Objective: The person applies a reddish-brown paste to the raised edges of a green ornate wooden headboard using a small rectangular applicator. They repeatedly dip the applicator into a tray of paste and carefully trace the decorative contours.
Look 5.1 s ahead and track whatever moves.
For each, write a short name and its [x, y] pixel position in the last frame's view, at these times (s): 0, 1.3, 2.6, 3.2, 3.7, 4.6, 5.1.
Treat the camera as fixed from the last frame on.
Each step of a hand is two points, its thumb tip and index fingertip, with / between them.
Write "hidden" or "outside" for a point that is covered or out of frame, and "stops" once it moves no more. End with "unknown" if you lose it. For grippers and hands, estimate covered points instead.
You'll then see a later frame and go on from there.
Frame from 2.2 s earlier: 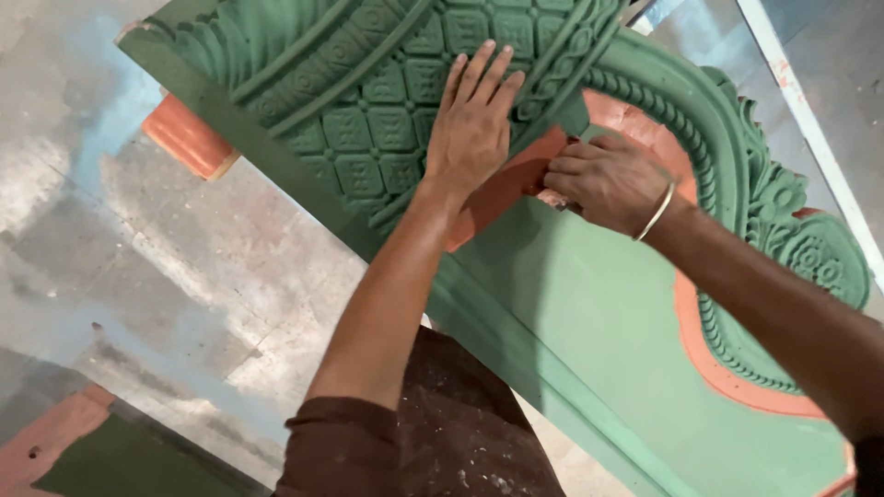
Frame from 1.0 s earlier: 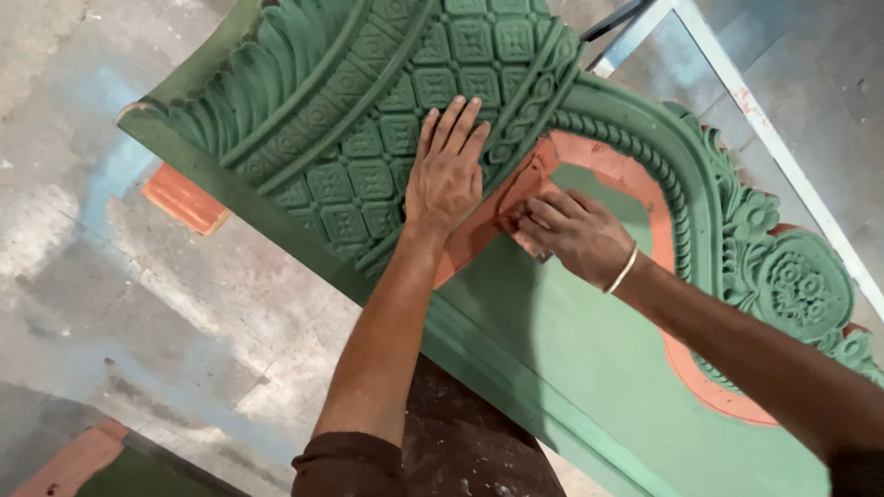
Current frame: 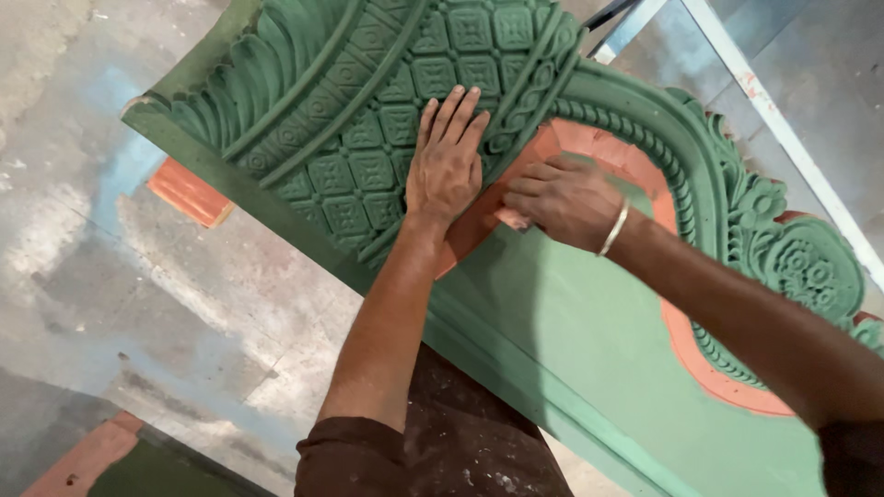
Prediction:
small rectangular paste-smeared scraper: [517, 214] [532, 155] [515, 160] [463, 215] [449, 245] [426, 249] [446, 241]
left hand: [468, 143]/[483, 114] [517, 71]/[554, 46] [490, 111]/[533, 86] [464, 141]/[503, 125] [454, 143]/[497, 126] [439, 174]/[483, 155] [443, 172]/[488, 155]
right hand: [522, 219]/[514, 203] [527, 156]/[533, 154] [503, 171]/[519, 165] [437, 226]/[459, 211] [448, 248]/[441, 264] [408, 261]/[430, 258] [431, 250]/[449, 247]

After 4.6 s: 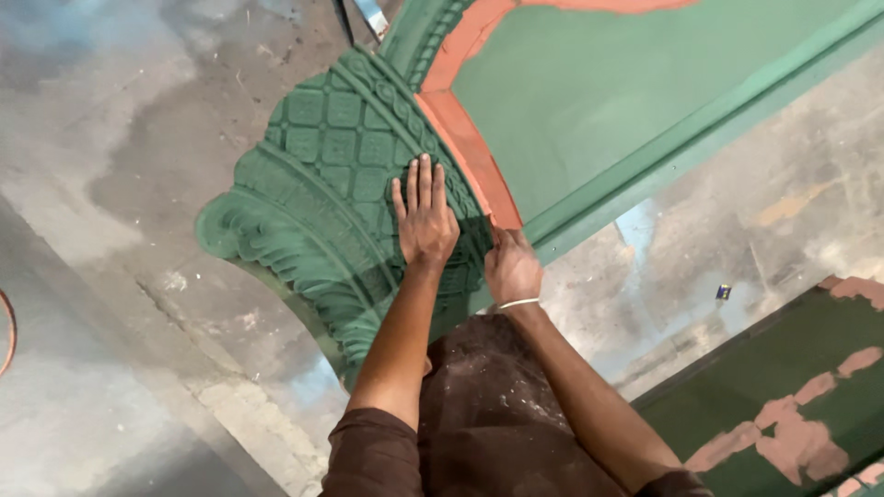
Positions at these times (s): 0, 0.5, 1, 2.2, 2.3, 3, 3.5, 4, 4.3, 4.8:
small rectangular paste-smeared scraper: [496, 231] [495, 212] [563, 190] outside outside outside outside outside outside outside
left hand: [441, 204]/[436, 165] [440, 199]/[437, 161] [443, 205]/[436, 168] outside outside outside outside outside outside outside
right hand: [501, 249]/[504, 230] [498, 227]/[500, 211] [569, 189]/[562, 190] outside outside outside outside outside outside outside

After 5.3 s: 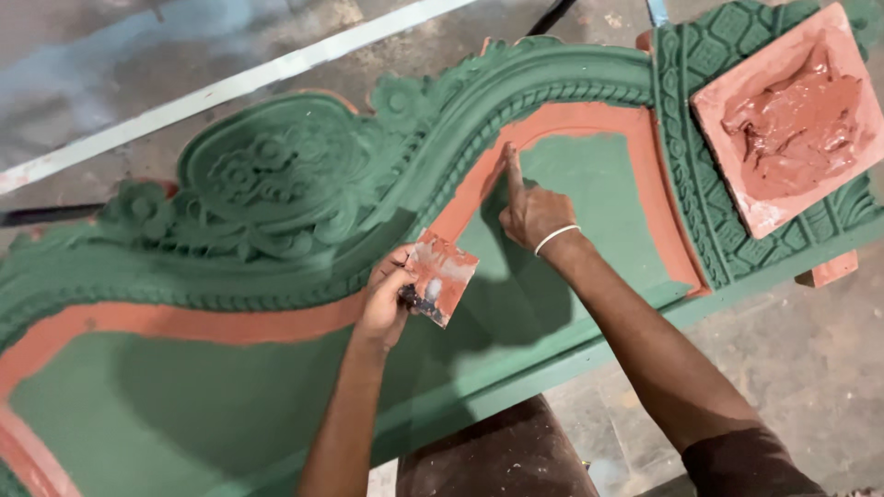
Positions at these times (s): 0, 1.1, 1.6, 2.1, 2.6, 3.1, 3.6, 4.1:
small rectangular paste-smeared scraper: [439, 277] [204, 438] [100, 458] [30, 494] outside outside outside outside
left hand: [411, 272]/[428, 251] [177, 444]/[190, 419] [70, 467]/[83, 441] outside/[11, 480] outside/[35, 496] outside outside outside/[57, 480]
right hand: [513, 211]/[518, 142] [313, 394]/[308, 332] [157, 392]/[140, 328] [50, 432]/outside outside outside [11, 429]/outside [149, 338]/[104, 299]

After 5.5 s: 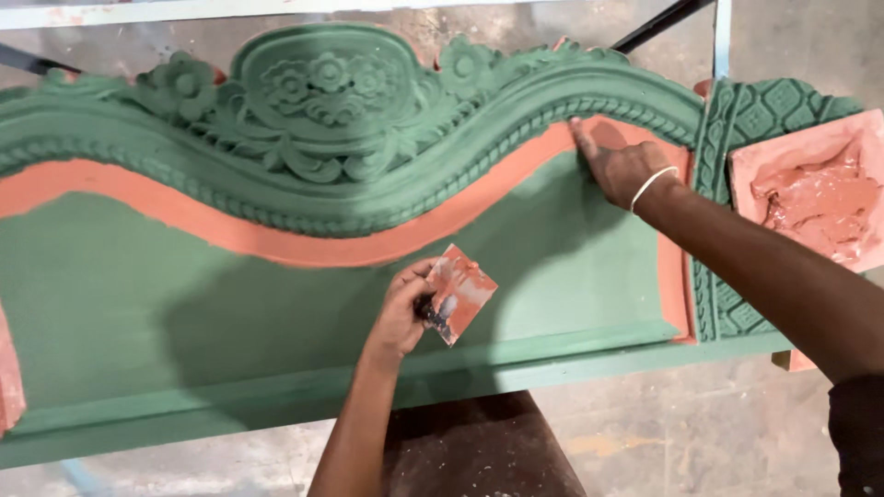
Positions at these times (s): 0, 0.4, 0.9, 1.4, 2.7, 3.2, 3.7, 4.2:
small rectangular paste-smeared scraper: [457, 294] [503, 290] [517, 304] [545, 345] outside outside outside outside
left hand: [431, 283]/[452, 265] [474, 277]/[497, 260] [491, 289]/[513, 277] [530, 320]/[572, 309] outside outside outside outside
right hand: [612, 169]/[582, 120] [670, 189]/[672, 135] [665, 218]/[687, 171] [615, 348]/[581, 302] outside outside outside outside

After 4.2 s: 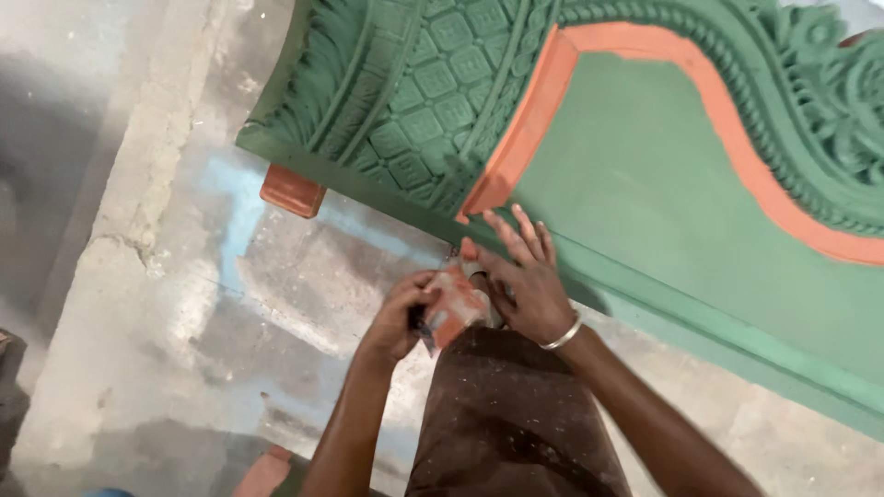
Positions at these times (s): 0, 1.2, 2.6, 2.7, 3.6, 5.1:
small rectangular paste-smeared scraper: [452, 308] outside [435, 279] [427, 266] [401, 262] [414, 228]
left hand: [429, 297]/[449, 278] outside [430, 255]/[457, 249] [421, 242]/[447, 234] [390, 244]/[415, 239] [402, 203]/[425, 197]
right hand: [486, 288]/[471, 250] outside [470, 279]/[456, 224] [470, 281]/[456, 232] [450, 229]/[454, 187] [535, 99]/[534, 64]

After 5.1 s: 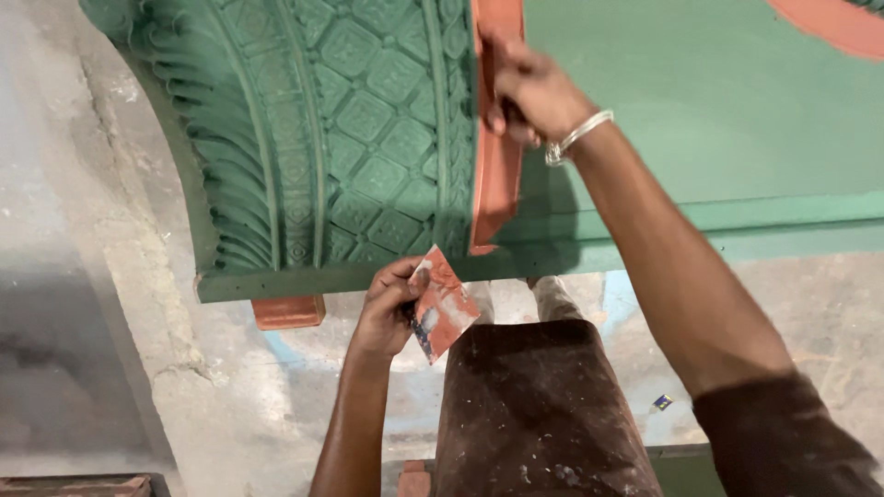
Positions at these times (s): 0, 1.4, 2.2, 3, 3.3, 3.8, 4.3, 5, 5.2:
small rectangular paste-smeared scraper: [442, 305] [451, 356] [438, 341] [509, 402] [661, 479] outside outside outside outside
left hand: [414, 285]/[434, 262] [429, 332]/[452, 313] [421, 319]/[440, 302] [482, 376]/[514, 355] [644, 448]/[668, 427] outside outside outside outside
right hand: [504, 87]/[480, 40] [504, 284]/[480, 241] [529, 308]/[496, 257] [581, 405]/[528, 372] [800, 492]/[777, 484] outside outside outside outside

